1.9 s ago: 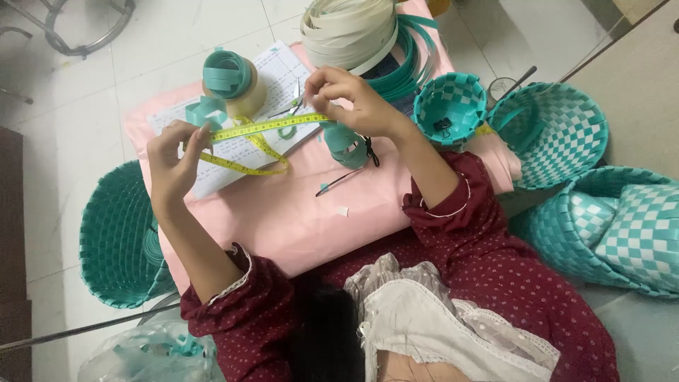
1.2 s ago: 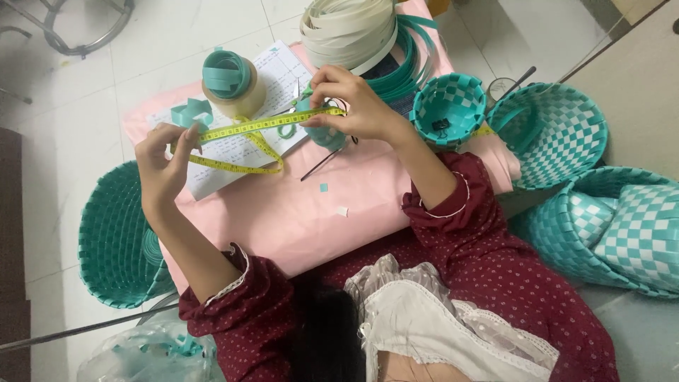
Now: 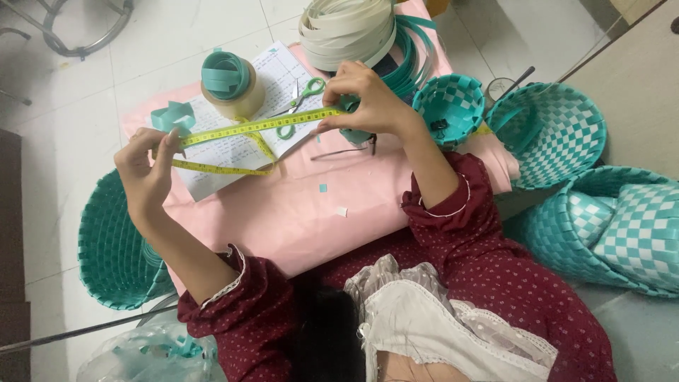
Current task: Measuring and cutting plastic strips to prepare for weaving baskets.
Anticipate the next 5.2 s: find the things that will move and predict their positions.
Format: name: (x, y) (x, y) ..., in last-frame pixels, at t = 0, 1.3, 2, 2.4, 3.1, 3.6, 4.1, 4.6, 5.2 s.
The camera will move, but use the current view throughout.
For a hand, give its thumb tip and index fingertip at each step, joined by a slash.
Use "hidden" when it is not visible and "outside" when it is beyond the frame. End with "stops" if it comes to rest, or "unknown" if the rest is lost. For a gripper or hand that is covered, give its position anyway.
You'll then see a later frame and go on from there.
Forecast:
yellow measuring tape: (258, 126) (253, 120) (252, 118) (251, 118) (250, 130) (249, 133) (251, 123) (254, 128) (240, 140)
teal strip coil with black tie: (355, 125) (348, 106) hidden hidden (349, 126) (350, 130) (346, 129) (345, 134) (329, 143)
curled teal plastic strip: (174, 119) (176, 119) (178, 122) (177, 123) (177, 125) (176, 127) (183, 120) (191, 121) (286, 105)
left hand: (180, 134)/(178, 142) (178, 136)/(180, 142) (180, 134)/(183, 140) (180, 133)/(183, 141) (170, 139)/(173, 146) (167, 142)/(170, 147) (184, 128)/(188, 137) (198, 133)/(200, 136) (291, 128)/(298, 119)
right hand: (320, 128)/(330, 108) (311, 100)/(322, 99) (310, 94)/(321, 97) (311, 96)/(319, 96) (316, 109)/(321, 109) (316, 113)/(324, 114) (310, 106)/(317, 111) (307, 110)/(313, 117) (298, 129)/(303, 133)

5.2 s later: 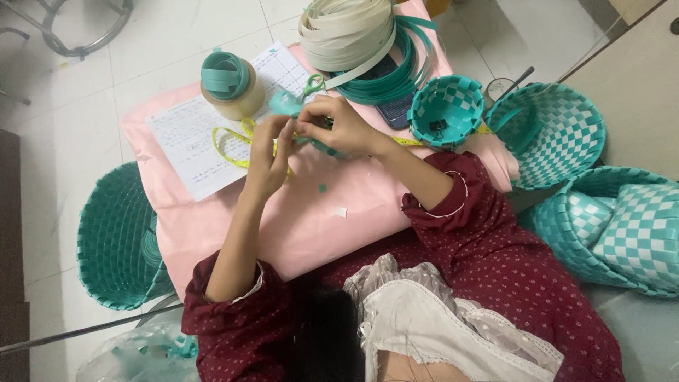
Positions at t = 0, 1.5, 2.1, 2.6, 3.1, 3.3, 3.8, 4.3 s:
yellow measuring tape: (239, 140) (280, 130) (291, 133) (293, 135) (290, 138) (298, 137) (301, 150) (302, 149)
green-handled scissors: (308, 89) (308, 89) (308, 89) (308, 89) (308, 89) (308, 89) (299, 101) (301, 108)
teal strip coil with black tie: (328, 143) (335, 138) (328, 135) (324, 135) (326, 142) (325, 141) (317, 156) (319, 156)
curled teal plastic strip: (284, 105) (270, 118) (286, 137) (286, 139) (283, 144) (286, 141) (280, 166) (280, 166)
left hand: (290, 129)/(297, 119) (262, 120)/(262, 134) (282, 127)/(284, 130) (283, 130)/(283, 134) (277, 131)/(283, 137) (279, 133)/(284, 139) (282, 143)/(286, 149) (283, 142)/(286, 150)
right hand: (297, 129)/(302, 133) (304, 120)/(308, 124) (302, 124)/(308, 127) (300, 128)/(305, 131) (297, 134)/(298, 133) (303, 110)/(300, 115) (300, 122)/(297, 89) (307, 122)/(303, 102)

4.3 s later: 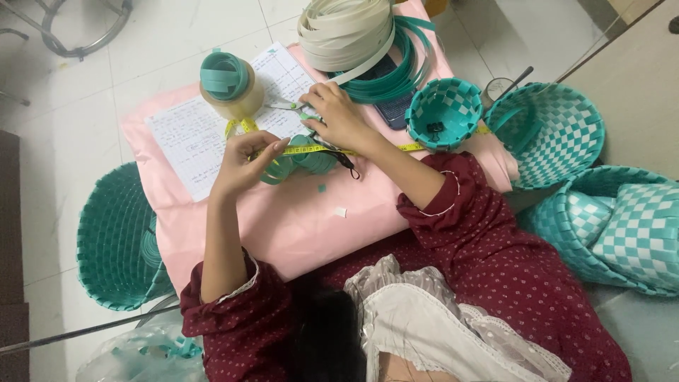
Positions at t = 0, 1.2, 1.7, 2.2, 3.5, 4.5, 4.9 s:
yellow measuring tape: (300, 150) (300, 147) (299, 146) (299, 145) (278, 140) (292, 172) (297, 174)
green-handled scissors: (299, 108) (304, 111) (304, 113) (310, 112) (294, 201) (318, 225) (317, 224)
teal strip coil with black tie: (317, 157) (315, 158) (314, 159) (313, 160) (290, 166) (305, 185) (308, 187)
curled teal plastic strip: (278, 167) (277, 166) (277, 165) (277, 165) (254, 166) (275, 173) (276, 171)
left hand: (281, 143)/(285, 150) (281, 140)/(283, 148) (280, 141)/(282, 149) (280, 140)/(281, 148) (256, 132)/(257, 143) (273, 178)/(276, 184) (280, 180)/(284, 186)
right hand: (305, 122)/(301, 102) (309, 131)/(306, 108) (318, 132)/(307, 111) (327, 129)/(319, 108) (291, 220)/(288, 204) (318, 243)/(314, 221) (318, 242)/(315, 230)

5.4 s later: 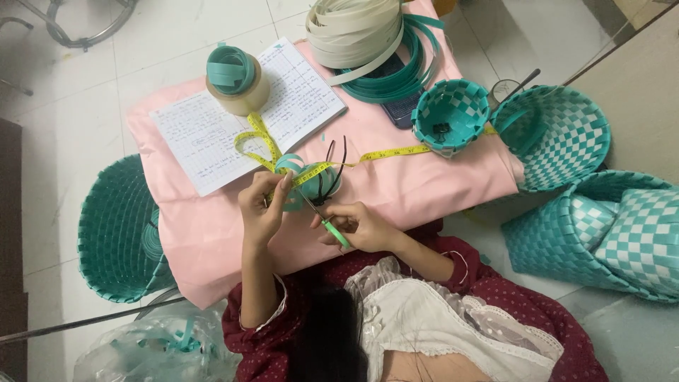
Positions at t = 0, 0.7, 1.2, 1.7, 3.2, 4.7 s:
left hand: (291, 176)/(295, 183) (289, 177)/(292, 180) (289, 177)/(293, 182) (277, 178)/(282, 162) (297, 184)/(303, 186) (302, 186)/(310, 187)

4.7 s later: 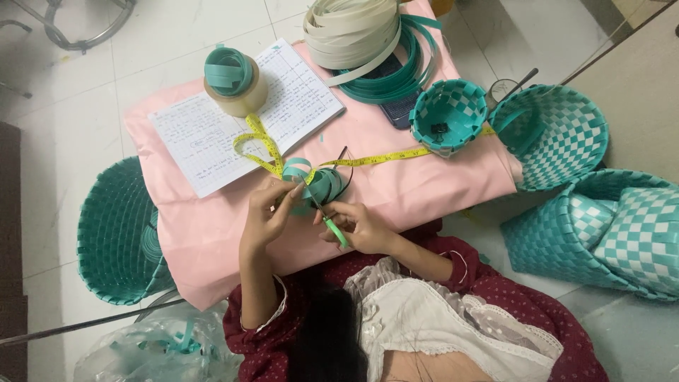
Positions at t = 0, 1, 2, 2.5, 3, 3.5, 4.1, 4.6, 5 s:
yellow measuring tape: (313, 172) (314, 172) (317, 176) (317, 176) (312, 172) (295, 163) (289, 179) (293, 203) (293, 203)
curled teal plastic strip: (297, 174) (299, 174) (299, 172) (299, 172) (302, 172) (276, 152) (260, 153) (304, 160) (284, 152)
left hand: (299, 186)/(307, 188) (300, 188)/(309, 190) (301, 185)/(308, 191) (298, 183)/(305, 189) (293, 180)/(298, 179) (278, 174)/(250, 146) (268, 177)/(259, 147) (308, 183)/(286, 118) (283, 151)/(291, 128)

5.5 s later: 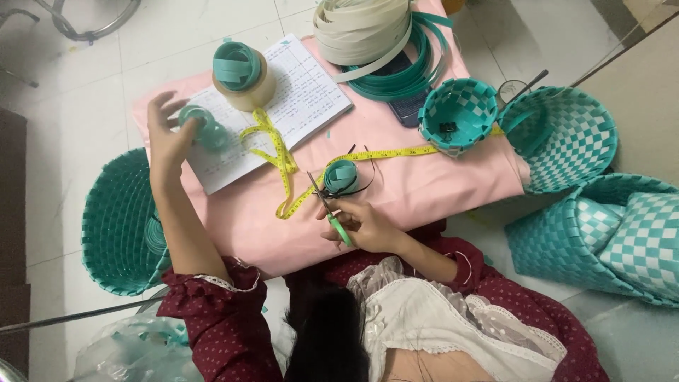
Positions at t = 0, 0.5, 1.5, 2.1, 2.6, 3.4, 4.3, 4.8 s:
yellow measuring tape: (286, 170) (282, 164) (268, 169) (276, 181) (276, 181) (276, 181) (280, 176) (298, 196)
green-handled scissors: (328, 211) (328, 212) (325, 216) (326, 220) (341, 219) (305, 106) stops
teal strip coil with black tie: (341, 176) (341, 176) (341, 176) (341, 176) (341, 176) (331, 172) (163, 117) (169, 115)
curled teal plastic strip: (204, 127) (218, 126) (205, 92) stops
left hand: (198, 119)/(172, 94) (236, 148)/(218, 95) (225, 125)/(209, 90) (262, 151)/(285, 129) (322, 159)/(331, 145) (332, 197)/(343, 152) (187, 105)/(165, 101) (182, 111)/(171, 107)
right hand: (326, 237)/(320, 216) (324, 238)/(318, 218) (322, 239)/(314, 219) (322, 245)/(314, 220) (340, 251)/(329, 219) (321, 103)/(320, 91) (280, 172)/(282, 163) (277, 176)/(272, 170)

